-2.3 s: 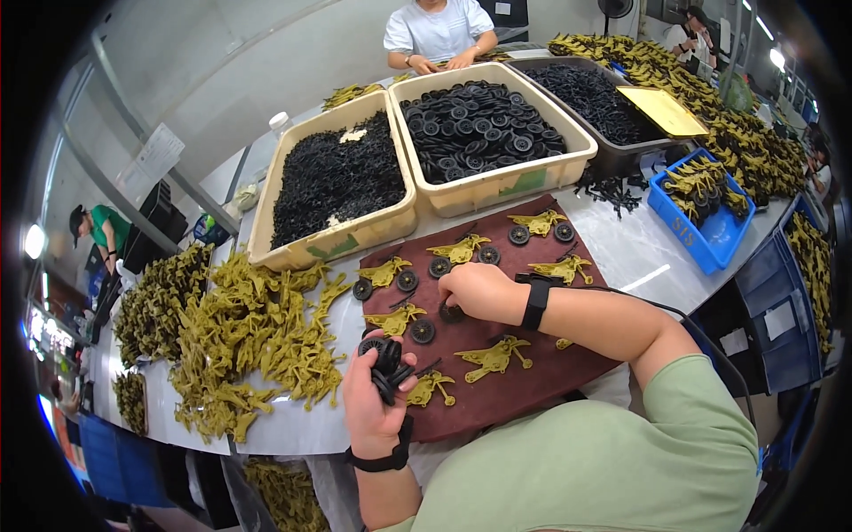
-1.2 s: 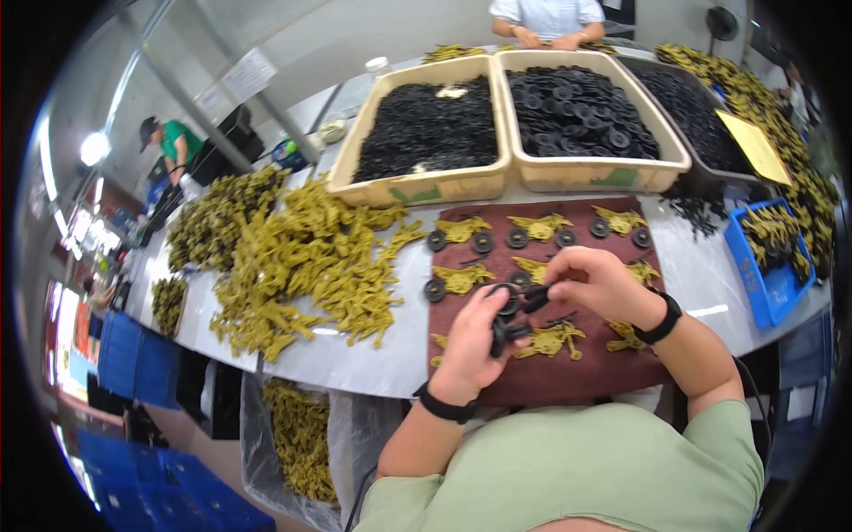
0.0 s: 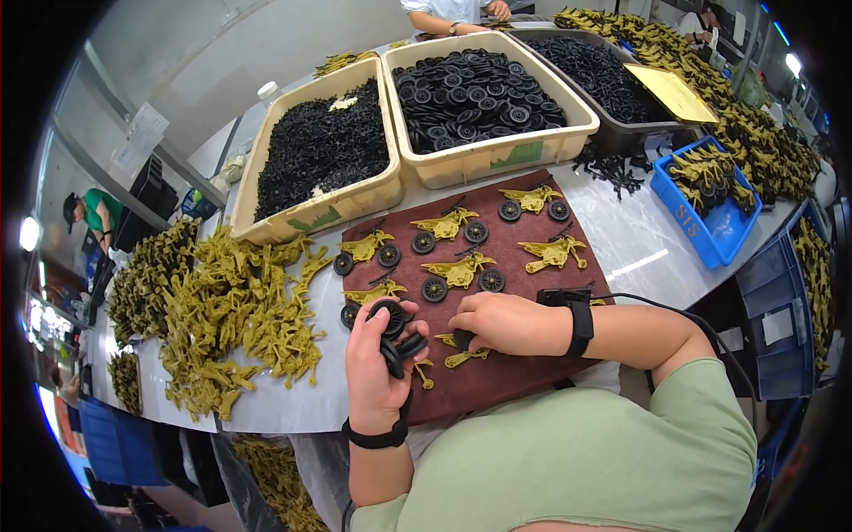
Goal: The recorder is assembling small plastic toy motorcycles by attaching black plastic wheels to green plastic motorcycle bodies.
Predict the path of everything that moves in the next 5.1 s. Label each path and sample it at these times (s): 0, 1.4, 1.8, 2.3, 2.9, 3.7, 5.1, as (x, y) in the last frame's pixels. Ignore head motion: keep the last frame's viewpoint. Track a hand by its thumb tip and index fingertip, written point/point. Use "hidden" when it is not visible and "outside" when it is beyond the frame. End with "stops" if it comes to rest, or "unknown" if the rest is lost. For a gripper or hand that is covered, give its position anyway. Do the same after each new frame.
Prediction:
handful of black wheels: (395, 338) (470, 336) (499, 338) (515, 337) (517, 333) (538, 337) (531, 365)
black plastic wheel: (462, 339) (528, 268) stops
black plastic wheel: hidden hidden (507, 317) (584, 259) stops
left hand: (380, 312)/(388, 304) (466, 308)/(478, 303) (487, 296)/(515, 305) (508, 303)/(526, 300) (517, 303)/(528, 294) (542, 297)/(553, 304) (548, 333)/(546, 330)
right hand: (475, 347)/(458, 326) (524, 260)/(526, 250) (517, 316)/(513, 302) (593, 257)/(589, 251) (584, 264)/(584, 254) (583, 271)/(584, 262) (562, 342)/(559, 321)

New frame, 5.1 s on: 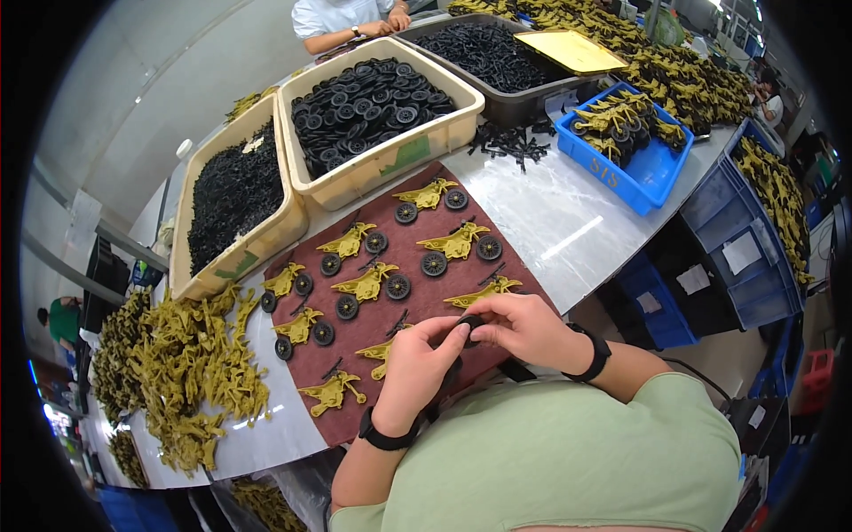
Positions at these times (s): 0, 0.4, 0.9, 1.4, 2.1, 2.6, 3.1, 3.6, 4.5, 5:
handful of black wheels: (453, 362) (367, 372) (354, 364) (366, 367) (387, 368) (355, 367) (375, 384) (317, 407) hidden hidden
black plastic wheel: hidden hidden hidden hidden (379, 355) (435, 348) (426, 353) stops
black plastic wheel: hidden hidden hidden hidden hidden (349, 359) (373, 365) (384, 371) hidden hidden
black plastic wheel: hidden hidden hidden hidden hidden hidden hidden (323, 402) (366, 395) (362, 400)
black plastic wheel: hidden hidden hidden hidden hidden hidden hidden (307, 415) (301, 413) (325, 412)
left hand: (460, 327)/(462, 323) (333, 331)/(362, 333) (333, 344)/(358, 330) (344, 348)/(362, 339) (378, 350)/(389, 343) (342, 363)/(357, 356) (371, 374)/(380, 376) (320, 402)/(325, 393) (302, 419)/(298, 407) (336, 423)/(325, 413)
right hand: (479, 332)/(471, 312) (470, 318)/(466, 305) (474, 335)/(454, 306) (456, 353)/(436, 322) (417, 387)/(393, 380) (438, 345)/(435, 331) (422, 350)/(416, 332) (385, 365)/(376, 353) (371, 392)/(373, 383) (373, 392)/(375, 385)

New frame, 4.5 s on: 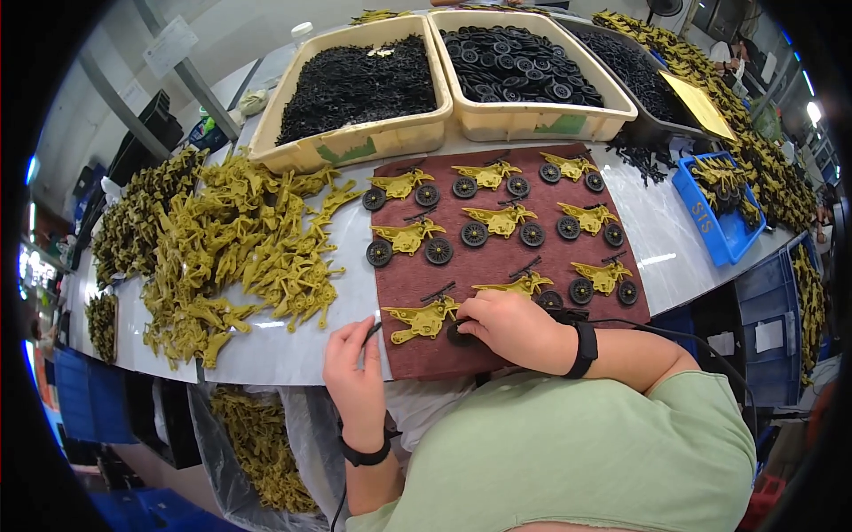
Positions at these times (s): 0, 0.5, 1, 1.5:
black plastic wheel: (371, 332) (396, 339) (394, 334) (395, 332)
left hand: (370, 340)/(370, 324) (402, 355)/(399, 340) (396, 353)/(397, 344) (401, 346)/(393, 337)
right hand: (466, 330)/(470, 322) (474, 331)/(478, 324) (522, 309)/(521, 300) (602, 242)/(603, 234)

